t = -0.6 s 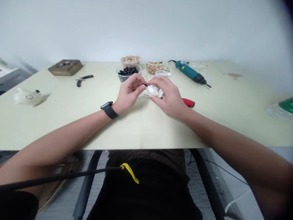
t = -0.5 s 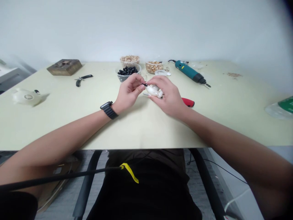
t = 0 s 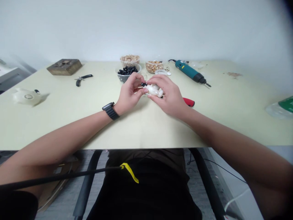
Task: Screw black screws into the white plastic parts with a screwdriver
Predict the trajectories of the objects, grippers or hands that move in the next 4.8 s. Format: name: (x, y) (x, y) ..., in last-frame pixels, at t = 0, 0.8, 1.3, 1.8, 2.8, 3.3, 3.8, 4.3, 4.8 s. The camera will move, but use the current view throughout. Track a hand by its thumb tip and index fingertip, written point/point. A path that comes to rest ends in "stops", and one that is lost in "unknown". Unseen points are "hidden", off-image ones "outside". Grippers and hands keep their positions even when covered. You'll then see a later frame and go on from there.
white plastic part with black fittings: (153, 90) (153, 90) (145, 82) (139, 91) (138, 101) (137, 102) (137, 103) (137, 106) (138, 106)
red-handled screwdriver: (186, 101) (186, 101) (186, 101) (168, 91) (167, 92) (168, 93) (167, 96) (167, 98) (170, 95)
left hand: (149, 93)/(145, 82) (149, 92)/(144, 84) (141, 81)/(135, 78) (137, 85)/(134, 82) (137, 95)/(136, 90) (138, 96)/(135, 91) (138, 99)/(135, 92) (141, 103)/(137, 95) (140, 101)/(136, 94)
right hand: (150, 95)/(142, 85) (148, 96)/(143, 86) (164, 77)/(167, 68) (171, 99)/(178, 98) (168, 100)/(169, 94) (168, 101)/(168, 95) (168, 103)/(170, 99) (169, 103)/(170, 101) (172, 99)/(175, 98)

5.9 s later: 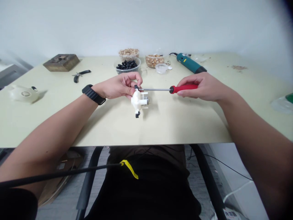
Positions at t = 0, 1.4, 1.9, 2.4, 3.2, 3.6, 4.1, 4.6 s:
white plastic part with black fittings: (138, 100) (139, 104) (140, 105) (144, 99) (150, 92) (138, 86) stops
red-handled screwdriver: (172, 90) (173, 94) (173, 95) (172, 77) (166, 75) (167, 84) (166, 86) (166, 87)
left hand: (141, 95)/(135, 87) (143, 99)/(138, 91) (144, 99)/(139, 92) (148, 94)/(141, 84) (164, 88)/(155, 86) (142, 84)/(137, 79) (142, 89)/(140, 79) (144, 89)/(140, 82)
right hand: (173, 94)/(176, 93) (174, 101)/(181, 98) (174, 100)/(178, 101) (166, 98)/(171, 90) (156, 89)/(165, 87) (164, 91)/(168, 90) (164, 93)/(166, 92) (165, 92)/(167, 94)

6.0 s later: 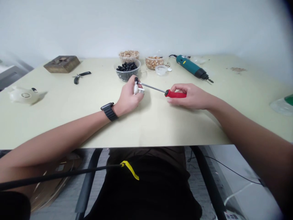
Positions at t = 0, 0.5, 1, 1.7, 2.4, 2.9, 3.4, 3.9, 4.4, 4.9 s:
red-handled screwdriver: (167, 93) (167, 91) (167, 89) (167, 91) (166, 92) (166, 89) (167, 88) (167, 93) (168, 91) (168, 86)
right hand: (165, 101)/(172, 99) (165, 94)/(170, 99) (165, 94)/(170, 96) (163, 95)/(171, 99) (162, 94)/(170, 100) (166, 93)/(172, 96) (168, 93)/(172, 93) (165, 102)/(174, 99) (165, 93)/(171, 98) (170, 89)/(171, 89)

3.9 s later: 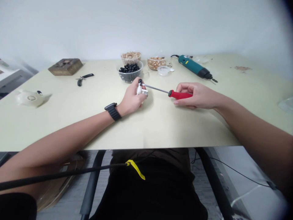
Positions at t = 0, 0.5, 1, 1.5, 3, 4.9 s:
white plastic part with black fittings: (141, 90) (142, 91) (141, 89) (141, 90) (138, 86) outside
red-handled screwdriver: (170, 94) (172, 92) (171, 87) (171, 91) (167, 90) (174, 88)
left hand: (151, 96)/(142, 88) (149, 96)/(142, 88) (148, 96)/(141, 89) (147, 97)/(141, 88) (145, 94)/(139, 85) outside
right hand: (169, 103)/(177, 99) (168, 94)/(174, 99) (173, 90)/(174, 90) (170, 99)/(176, 96) (169, 96)/(172, 95) (169, 90)/(179, 100)

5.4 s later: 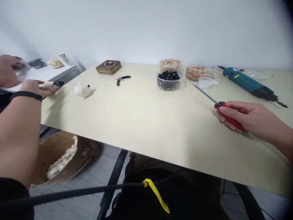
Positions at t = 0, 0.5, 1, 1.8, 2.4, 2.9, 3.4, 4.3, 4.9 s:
red-handled screwdriver: (219, 105) (217, 107) (217, 103) (231, 96) (236, 89) (224, 93) (222, 92) (222, 90) (214, 98)
white plastic part with black fittings: (83, 90) (83, 90) (108, 86) (248, 109) (253, 107) (241, 108) (239, 108) (216, 105) (200, 102)
right hand: (213, 106)/(219, 118) (211, 109)/(219, 120) (211, 107)/(218, 114) (211, 116)/(219, 106) (210, 108)/(225, 95) (212, 107)/(221, 95) (209, 107)/(219, 96) (205, 105)/(215, 98) (213, 108)/(211, 105)

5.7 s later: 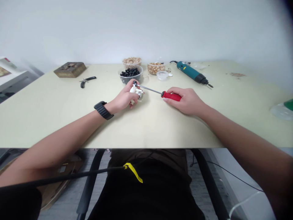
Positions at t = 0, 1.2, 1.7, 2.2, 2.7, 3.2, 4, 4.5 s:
left hand: (136, 102)/(138, 87) (138, 103)/(136, 86) (140, 105)/(138, 87) stops
right hand: (164, 100)/(164, 98) (167, 97)/(167, 98) (166, 103)/(170, 102) (166, 100)/(171, 104) (167, 99)/(169, 100) (168, 101)/(171, 99) (168, 98)/(168, 98) (166, 106)/(174, 102)

